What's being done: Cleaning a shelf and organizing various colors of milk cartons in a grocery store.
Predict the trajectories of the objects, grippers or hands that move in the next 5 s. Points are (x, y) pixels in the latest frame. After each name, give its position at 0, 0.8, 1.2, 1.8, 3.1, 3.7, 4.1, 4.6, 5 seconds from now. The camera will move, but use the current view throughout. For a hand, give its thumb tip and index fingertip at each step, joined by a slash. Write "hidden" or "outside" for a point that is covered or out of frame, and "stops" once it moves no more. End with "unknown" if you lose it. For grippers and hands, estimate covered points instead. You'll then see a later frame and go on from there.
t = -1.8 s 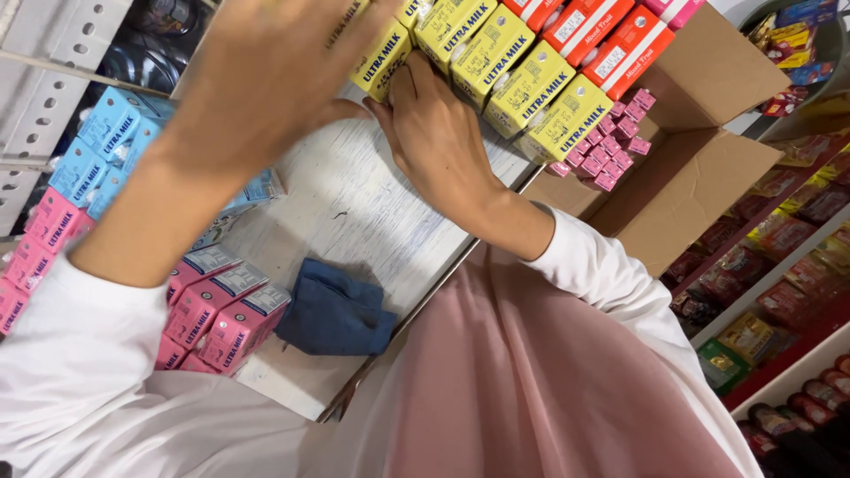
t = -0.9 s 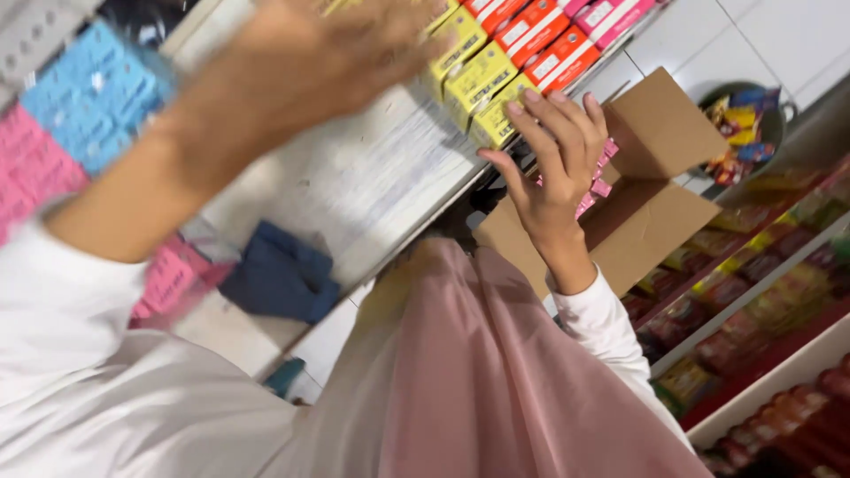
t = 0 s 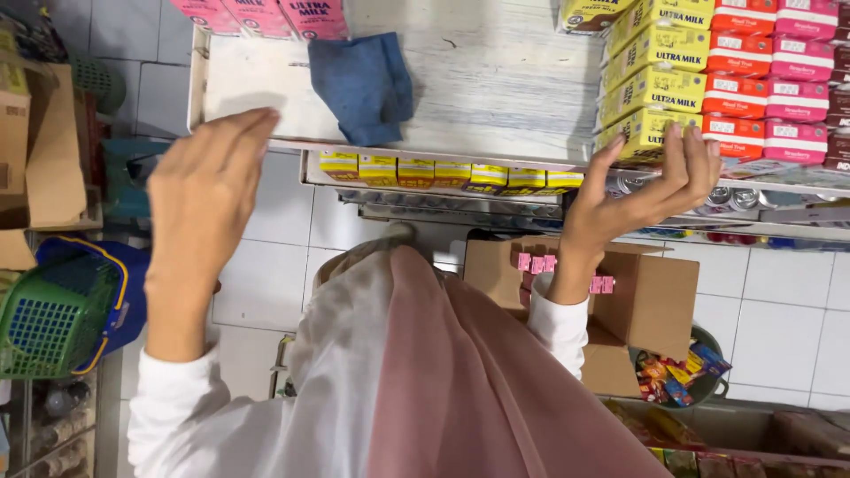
dark blue cloth: (361, 86) (394, 150) (579, 66) (453, 58) outside (433, 98) (366, 129) (376, 147) (379, 142)
left hand: (263, 154)/(267, 115) (343, 156)/(368, 141) (292, 109)/(293, 81) (309, 103)/(304, 90) (319, 153)/(288, 136) (326, 124)/(347, 91) (323, 126)/(379, 105) (318, 139)/(357, 130) (318, 145)/(360, 122)
right hand: (625, 139)/(674, 129) (402, 185)/(441, 131) (577, 125)/(605, 53) (475, 131)/(443, 38) outside (441, 154)/(429, 73) (407, 158)/(390, 98) outside outside

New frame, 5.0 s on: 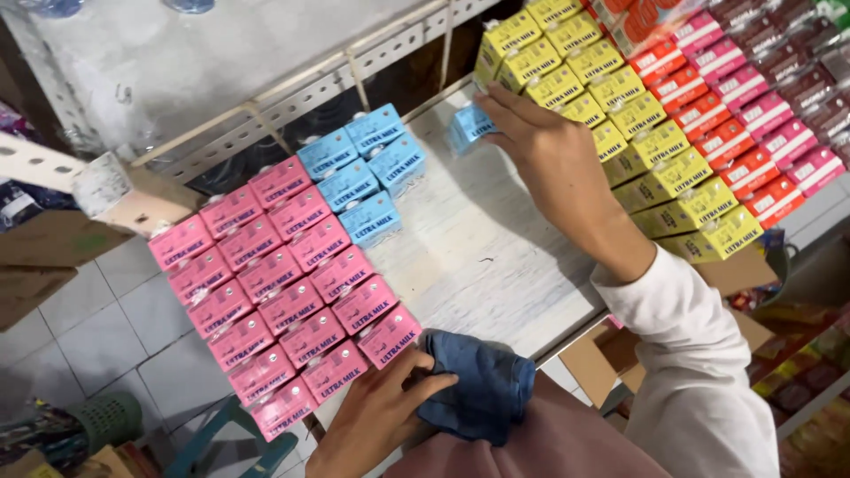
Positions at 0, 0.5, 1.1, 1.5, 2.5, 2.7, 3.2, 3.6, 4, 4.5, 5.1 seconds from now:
light blue milk carton: (471, 126) (460, 107) (464, 81) (457, 72) (458, 130) stops
light blue milk carton: (397, 163) (397, 163) (397, 163) (397, 163) (412, 183) (479, 146) (489, 103) (484, 97) (491, 113) (487, 144) (487, 144)
light blue milk carton: (376, 130) (376, 130) (376, 130) (376, 130) (376, 130) (376, 130) (376, 130) (376, 130) (376, 130) (390, 161) (484, 201)
left hand: (425, 416)/(451, 381) (422, 409)/(451, 376) (416, 408)/(449, 375) (411, 417)/(447, 379) (413, 419)/(448, 386) (413, 422)/(447, 388) (410, 424)/(446, 388) (404, 426)/(446, 386) (408, 431)/(446, 381) (418, 422)/(445, 388) (421, 420)/(446, 389)
right hand: (488, 142)/(481, 99) (447, 189)/(466, 171) (429, 169)/(448, 138) (427, 152)/(449, 114) (432, 200)/(430, 183) (482, 159)/(479, 135) (494, 136)/(493, 111) (456, 167)/(481, 146) (469, 171)/(489, 157) (417, 207)/(407, 153) (498, 207)/(479, 174)

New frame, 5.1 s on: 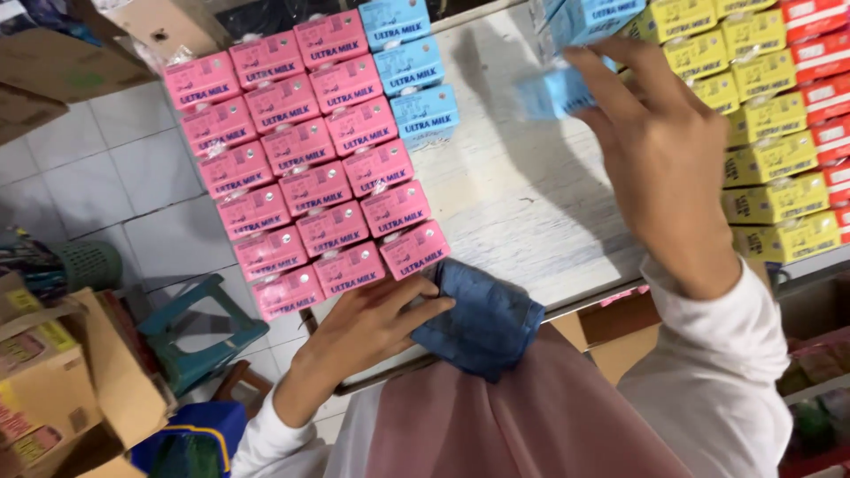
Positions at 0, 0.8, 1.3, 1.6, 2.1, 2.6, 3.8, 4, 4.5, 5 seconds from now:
light blue milk carton: (560, 90) (618, 50) (617, 48) (599, 39) stops
light blue milk carton: (425, 113) (425, 113) (425, 113) (425, 113) (427, 155) (618, 114) (609, 77) stops
light blue milk carton: (409, 66) (409, 66) (409, 66) (409, 66) (409, 66) (409, 66) (409, 66) (394, 79) (544, 165) (628, 146)
right hand: (571, 105)/(571, 47) (572, 117)/(592, 114) (568, 121)/(585, 114) (472, 166)/(465, 101) (469, 183)/(439, 130) (648, 140)/(626, 101) (447, 124)/(439, 70) (426, 119)/(409, 68) (577, 184)/(563, 141) (684, 158)/(651, 123)

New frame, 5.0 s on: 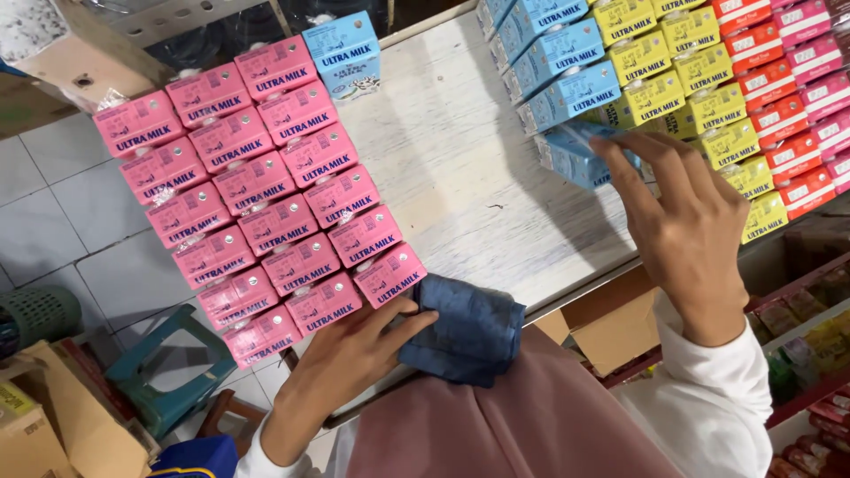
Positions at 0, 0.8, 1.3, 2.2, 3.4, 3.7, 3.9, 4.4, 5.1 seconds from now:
dark blue cloth: (462, 331) (462, 342) (461, 337) (460, 332) (449, 61) (421, 43) (385, 59) (347, 128) (441, 296)
light blue milk carton: (584, 154) (566, 127) stops
light blue milk carton: (344, 53) (344, 53) (361, 104) (606, 187) (578, 165) stops
left hand: (390, 349)/(429, 315) (394, 350)/(429, 326) (392, 348)/(428, 324) (385, 348)/(425, 319) (326, 326)/(300, 312) (326, 319)/(337, 297) (324, 311)/(336, 291) (330, 303)/(334, 291) (330, 296)/(333, 289)
right hand: (637, 163)/(602, 133) (501, 171)/(502, 95) (386, 131)/(349, 70) (647, 209)/(642, 171) (489, 108)/(467, 36) (439, 69)/(441, 40) (402, 105)/(398, 56) (380, 183)/(337, 145) (486, 323)/(427, 294)

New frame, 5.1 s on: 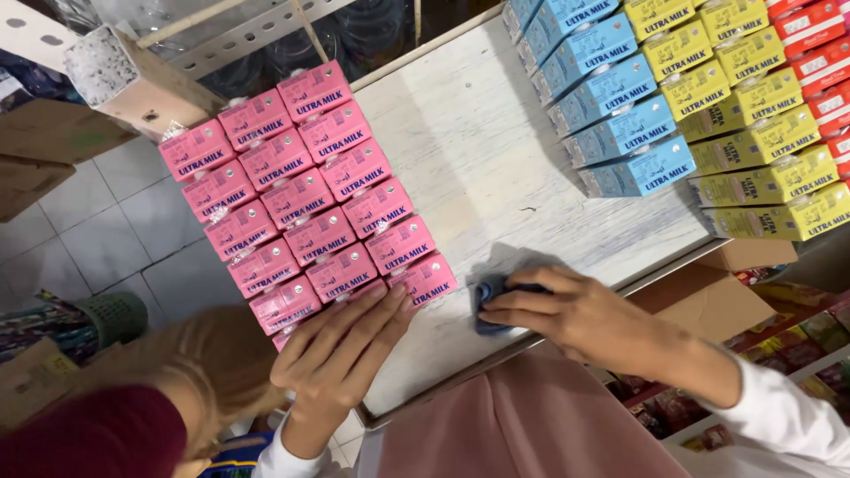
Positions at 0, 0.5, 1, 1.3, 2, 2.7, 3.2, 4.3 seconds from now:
dark blue cloth: (499, 303) (483, 133) (510, 204) (456, 45) (487, 234) (539, 311) (404, 400) (347, 415)
left hand: (397, 307)/(401, 300) (403, 303)/(404, 297) (403, 308)/(404, 296) (415, 315)/(413, 308) (416, 306)/(410, 303) (393, 379)/(375, 378) (276, 475)/(284, 412) (265, 461)/(270, 399)
right hand: (546, 329)/(487, 301) (496, 178)/(466, 139) (538, 222)/(515, 177) (470, 88)/(470, 41) (478, 270)/(463, 221) (574, 317)/(540, 306) (445, 373)/(411, 369) (365, 432)/(335, 415)

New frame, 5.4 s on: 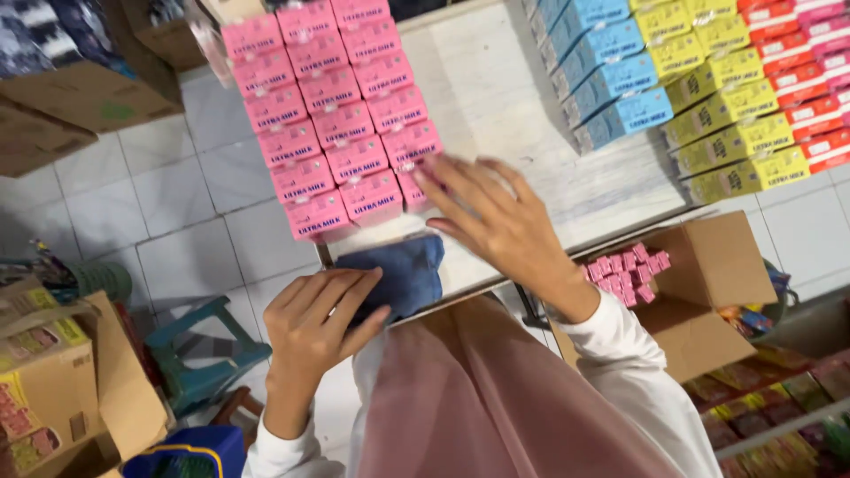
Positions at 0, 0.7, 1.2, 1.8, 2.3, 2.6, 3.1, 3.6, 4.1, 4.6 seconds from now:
pink milk carton: (422, 186) outside outside outside stops
pink milk carton: (412, 143) (412, 143) (412, 143) (412, 143) (383, 198) (434, 148) (483, 13) (472, 4) outside outside
pink milk carton: (397, 109) (397, 109) (397, 109) (397, 109) (397, 109) (397, 109) (397, 109) (397, 109) (360, 144) (488, 36)
left hand: (387, 304)/(371, 275) (400, 188)/(394, 148) (374, 168)/(377, 141) (349, 200)/(315, 157) (380, 232)/(309, 129) (381, 225)/(320, 120) (383, 220)/(322, 117) (384, 217)/(307, 115) (384, 222)/(296, 112) (386, 213)/(299, 105)
right hand: (433, 226)/(425, 178) (566, 6)/outside outside outside (426, 206)/(371, 181) (458, 157)/(415, 116) (511, 16)/outside (481, 23)/outside (404, 159)/(355, 130) (515, 64)/(485, 15)

